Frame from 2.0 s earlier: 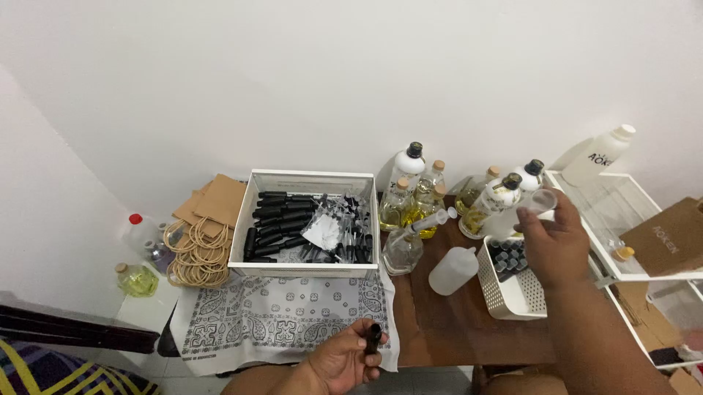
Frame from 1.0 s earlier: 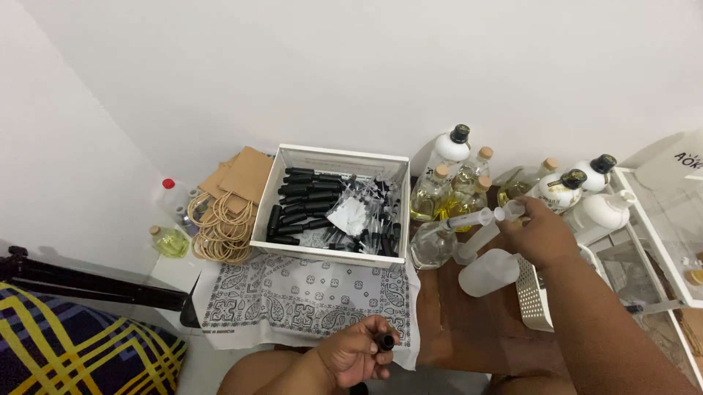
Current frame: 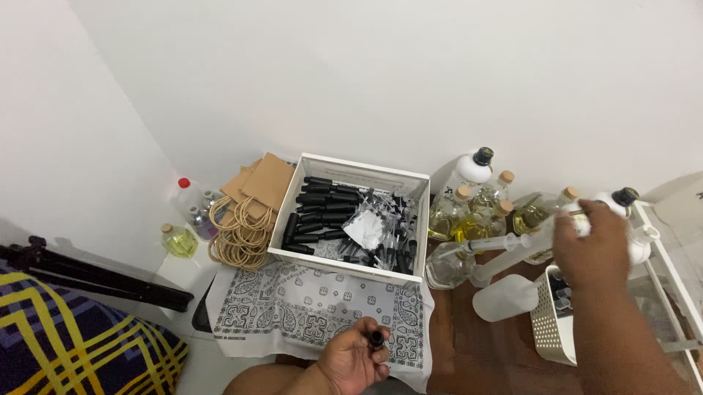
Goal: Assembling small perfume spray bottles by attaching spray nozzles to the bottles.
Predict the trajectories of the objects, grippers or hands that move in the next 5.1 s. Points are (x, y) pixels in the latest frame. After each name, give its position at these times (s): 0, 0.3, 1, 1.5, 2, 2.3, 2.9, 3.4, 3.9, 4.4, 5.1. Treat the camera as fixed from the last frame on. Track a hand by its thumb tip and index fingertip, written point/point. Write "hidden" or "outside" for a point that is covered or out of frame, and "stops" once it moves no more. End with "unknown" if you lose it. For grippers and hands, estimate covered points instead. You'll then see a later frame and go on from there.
small black perfume bottle: (375, 341) (351, 328) (345, 326) (348, 327) (364, 324) (382, 330) (393, 333) (394, 334) (396, 342) (402, 343) (403, 342)
black spray nozzle with clear cap: hidden hidden hidden hidden (436, 242) (454, 285) (434, 315) (423, 327) (418, 340) (428, 330) (421, 336)
left hand: (368, 347)/(370, 331) (343, 331)/(345, 319) (337, 329)/(339, 320) (339, 330)/(343, 318) (358, 325)/(356, 314) (377, 329)/(376, 319) (389, 330)/(387, 322) (394, 329)/(388, 322) (402, 330)/(396, 329) (406, 328)/(401, 332) (406, 329)/(403, 335)
right hand: (562, 213)/(580, 201) (438, 217)/(440, 222) (393, 261)/(391, 254) (393, 255)/(392, 248) (456, 228)/(433, 230) (466, 278)/(448, 274) (429, 322)/(425, 307) (422, 335)/(413, 320) (424, 346)/(408, 335) (424, 341)/(424, 328) (416, 323)/(431, 343)

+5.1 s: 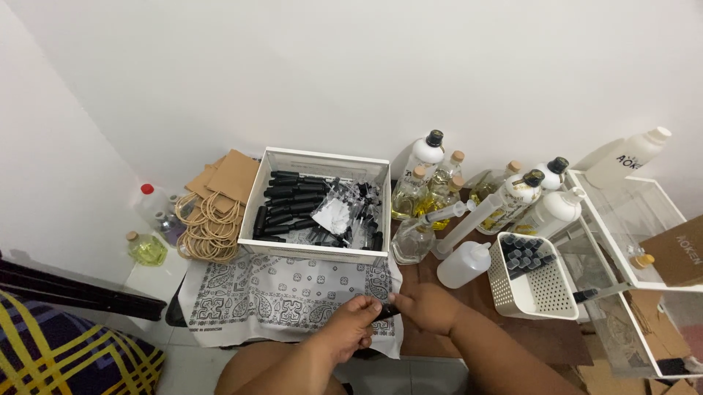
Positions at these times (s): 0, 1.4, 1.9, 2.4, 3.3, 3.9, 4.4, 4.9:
small black perfume bottle: (379, 315) (368, 307) (495, 242) (527, 307) (463, 343) (492, 380) (452, 339) (497, 341)
black spray nozzle with clear cap: (394, 307) (385, 289) (515, 215) (548, 285) hidden hidden hidden (491, 316)
left hand: (380, 303)/(378, 309) (361, 287)/(376, 299) (343, 282)/(374, 297) (351, 292)/(367, 299) (467, 325)/(448, 347) (476, 360)/(449, 359) (459, 314)/(447, 342) (427, 313)/(404, 316)
right hand: (389, 296)/(405, 313) (379, 297)/(378, 288) (521, 216)/(501, 216) (548, 287)/(539, 279) (450, 342)/(443, 333) (459, 371)/(439, 369) (443, 348)/(439, 328) (496, 316)/(482, 323)

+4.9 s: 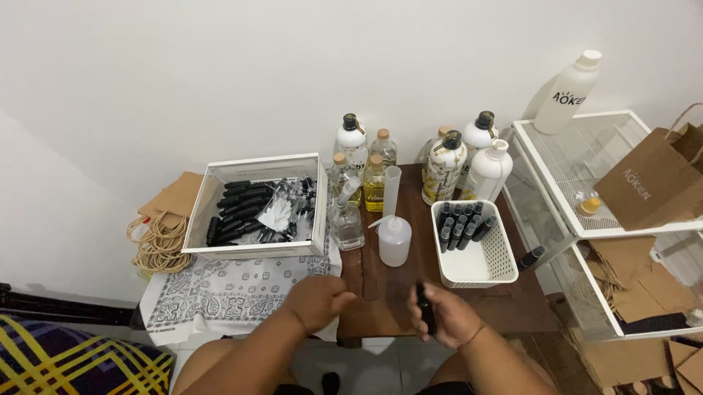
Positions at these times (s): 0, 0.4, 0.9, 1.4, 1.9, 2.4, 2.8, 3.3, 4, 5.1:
small black perfume bottle: (427, 316) (434, 291) (445, 296) (450, 292) (412, 308) (387, 321) (399, 322) (414, 323) (428, 288) (482, 242)
black spray nozzle with clear cap: (421, 291) (437, 261) (462, 274) (468, 272) (403, 289) hidden hidden hidden (431, 278) (493, 233)
left hand: (354, 296)/(336, 302) (276, 286)/(284, 303) (279, 288)/(285, 302) (280, 288)/(286, 302) (307, 296)/(306, 292) (373, 325)/(381, 319) (388, 341)/(382, 326) (373, 343)/(371, 318) (327, 323)/(325, 314) (328, 338)/(326, 299)
right hand: (424, 290)/(414, 300) (440, 268)/(429, 261) (467, 261)/(451, 280) (481, 260)/(455, 277) (413, 281)/(400, 283) (385, 319)/(387, 331) (384, 323)/(389, 337) (401, 298)/(402, 315) (419, 285)/(421, 269) (484, 241)/(495, 231)

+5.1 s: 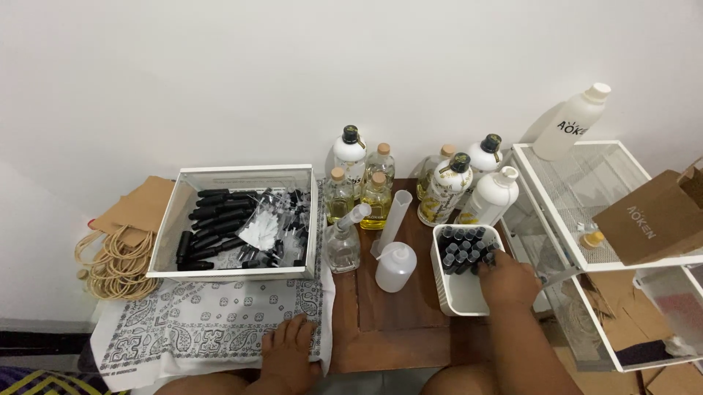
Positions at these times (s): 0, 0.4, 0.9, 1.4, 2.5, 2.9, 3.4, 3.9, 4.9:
black spray nozzle with clear cap: (490, 258) (491, 256) (495, 255) (495, 261) (497, 274) stops
clear plastic bag of white labels: (260, 229) (260, 229) (260, 229) (260, 229) (266, 222) (269, 222) (278, 229) stops
left hand: (316, 369)/(313, 325) (316, 369)/(316, 326) (323, 368)/(314, 320) (269, 264)/(264, 258) (270, 238)/(251, 245) (270, 254)/(267, 241) (263, 233)/(264, 237) (268, 251)/(265, 252) (268, 256)/(273, 249)
right hand: (482, 266)/(491, 255) (486, 267)/(510, 256) (484, 277)/(510, 253) (482, 278)/(506, 250) (488, 278)/(493, 269) stops

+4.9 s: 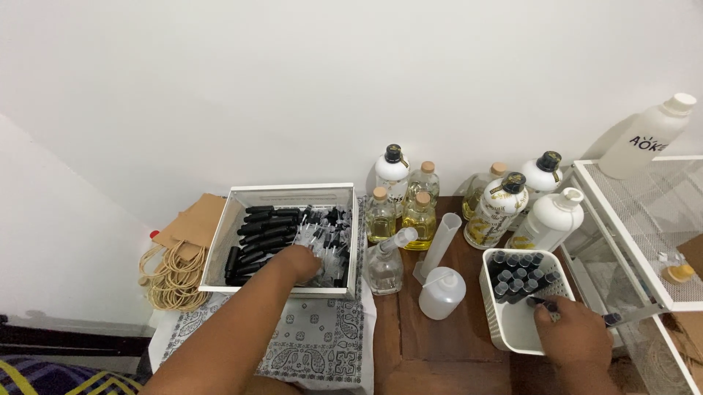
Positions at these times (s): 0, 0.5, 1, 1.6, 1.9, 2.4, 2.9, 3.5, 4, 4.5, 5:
small black perfume bottle: (536, 302) (536, 301) (532, 302) (531, 303) (531, 304) (531, 305) (530, 304) (531, 304) (531, 304) (527, 307) (556, 297)
black spray nozzle with clear cap: (551, 306) (551, 306) (550, 306) (549, 306) (550, 307) (551, 309) (551, 308) (551, 308) (550, 307) (551, 304) (597, 294)
clear plastic bag of white labels: (319, 248) (319, 248) (320, 246) (325, 249) (320, 265) (321, 256) stops
left hand: (309, 272)/(313, 265) (315, 271)/(309, 280) (307, 277)/(309, 284) (322, 266)/(313, 268) (323, 227)/(325, 207) (311, 279)/(321, 272) (308, 282)/(308, 278) (305, 281)/(317, 261) (306, 268)/(306, 260) (294, 266)/(299, 258) (310, 271)/(322, 275)
right hand: (539, 309)/(545, 300) (538, 309)/(542, 300) (539, 308)/(546, 297) (537, 309)/(546, 302) (537, 308)/(547, 302) (537, 311)/(546, 303) (536, 309)/(546, 303) (537, 309)/(545, 302) (537, 308)/(547, 302) (538, 306)/(546, 302) (592, 293)/(605, 287)

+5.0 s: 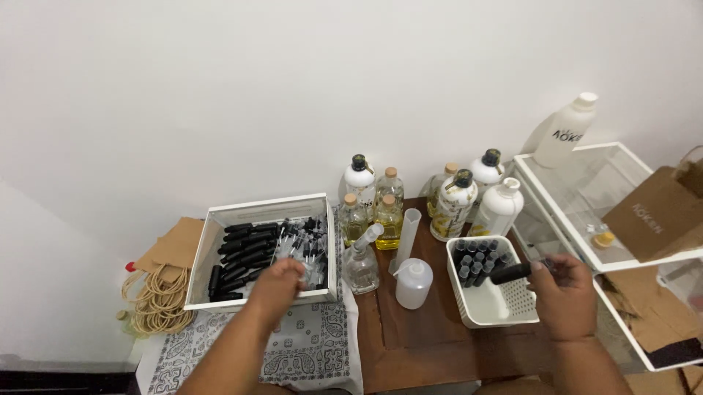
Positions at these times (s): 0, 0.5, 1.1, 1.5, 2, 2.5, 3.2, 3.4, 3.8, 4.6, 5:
small black perfume bottle: (511, 273) outside outside outside outside outside outside outside outside outside outside
black spray nozzle with clear cap: (543, 266) (409, 351) (349, 366) (384, 362) (364, 380) (380, 379) (377, 391) outside outside stops
small white label sticker: hidden (361, 390) outside outside outside outside outside outside outside stops
left hand: (293, 274)/(305, 276) (356, 390)/(374, 379) outside outside outside outside outside outside outside outside outside
right hand: (538, 265)/(548, 259) (413, 358)/(417, 321) outside outside outside outside outside outside outside stops

